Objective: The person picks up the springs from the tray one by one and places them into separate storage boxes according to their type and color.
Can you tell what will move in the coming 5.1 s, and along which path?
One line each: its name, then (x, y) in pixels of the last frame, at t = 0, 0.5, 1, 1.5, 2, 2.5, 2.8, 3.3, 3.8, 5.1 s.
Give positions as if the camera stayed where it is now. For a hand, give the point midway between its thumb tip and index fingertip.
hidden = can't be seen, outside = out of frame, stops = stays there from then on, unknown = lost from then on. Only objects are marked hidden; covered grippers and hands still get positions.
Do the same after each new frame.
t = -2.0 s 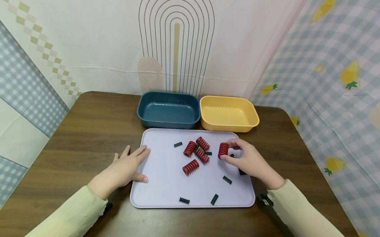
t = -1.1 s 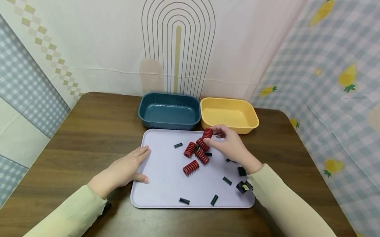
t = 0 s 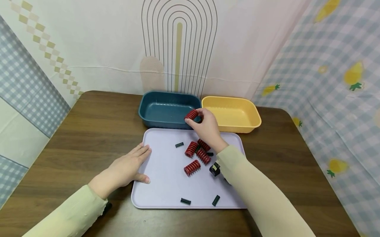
large red spring: (191, 115) (190, 115) (190, 119) (173, 110) stops
right hand: (192, 115) (191, 115) (191, 115) (194, 118) (212, 134) (230, 151) (234, 154) (234, 158) stops

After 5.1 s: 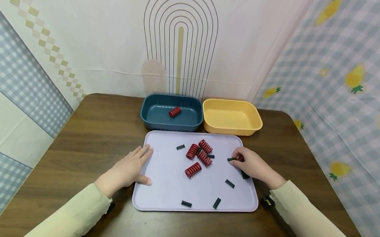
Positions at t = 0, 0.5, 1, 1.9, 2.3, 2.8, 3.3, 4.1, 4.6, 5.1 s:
small dark green spring: (232, 159) (232, 158) (237, 143) (237, 122) (237, 123) (235, 118) (233, 121) hidden hidden hidden
right hand: (233, 161) (233, 160) (237, 145) (238, 124) (237, 124) (237, 120) (236, 120) (239, 135) (237, 158) (237, 165)

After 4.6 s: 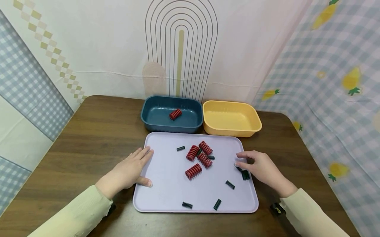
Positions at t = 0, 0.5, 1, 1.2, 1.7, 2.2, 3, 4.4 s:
small dark green spring: (238, 168) (237, 165) (235, 165) (235, 166) (236, 161) (238, 152) (243, 134) (234, 123)
right hand: (237, 160) (237, 166) (234, 165) (236, 166) (237, 162) (238, 152) (243, 135) (237, 122)

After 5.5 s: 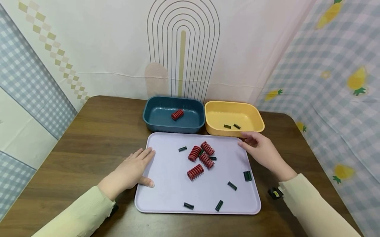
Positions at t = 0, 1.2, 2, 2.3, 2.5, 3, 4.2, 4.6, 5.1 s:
small dark green spring: (246, 176) (246, 176) (244, 171) (248, 164) (249, 160) (252, 157) (252, 124) (249, 122) (247, 122)
right hand: (241, 140) (245, 174) (244, 172) (247, 165) (248, 162) (252, 158) (251, 127) (249, 124) (248, 124)

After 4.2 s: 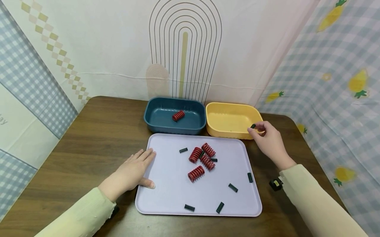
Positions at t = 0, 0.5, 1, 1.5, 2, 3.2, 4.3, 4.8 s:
small dark green spring: (253, 126) (250, 124) (249, 124) (235, 127) (235, 127) hidden hidden hidden
right hand: (252, 128) (250, 125) (249, 125) (248, 127) (244, 141) (246, 176) (246, 174) (246, 171)

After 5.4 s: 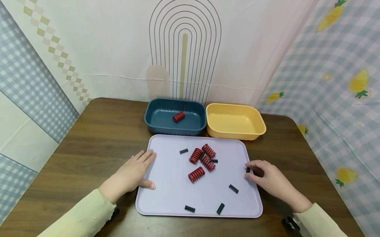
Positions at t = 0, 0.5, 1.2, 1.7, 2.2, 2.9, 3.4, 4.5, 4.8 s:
small dark green spring: (248, 170) (248, 166) (248, 130) (243, 122) (242, 123) (236, 131) stops
right hand: (246, 170) (246, 166) (247, 130) (241, 122) (239, 122) (240, 122) (231, 133) (208, 166) (209, 166)

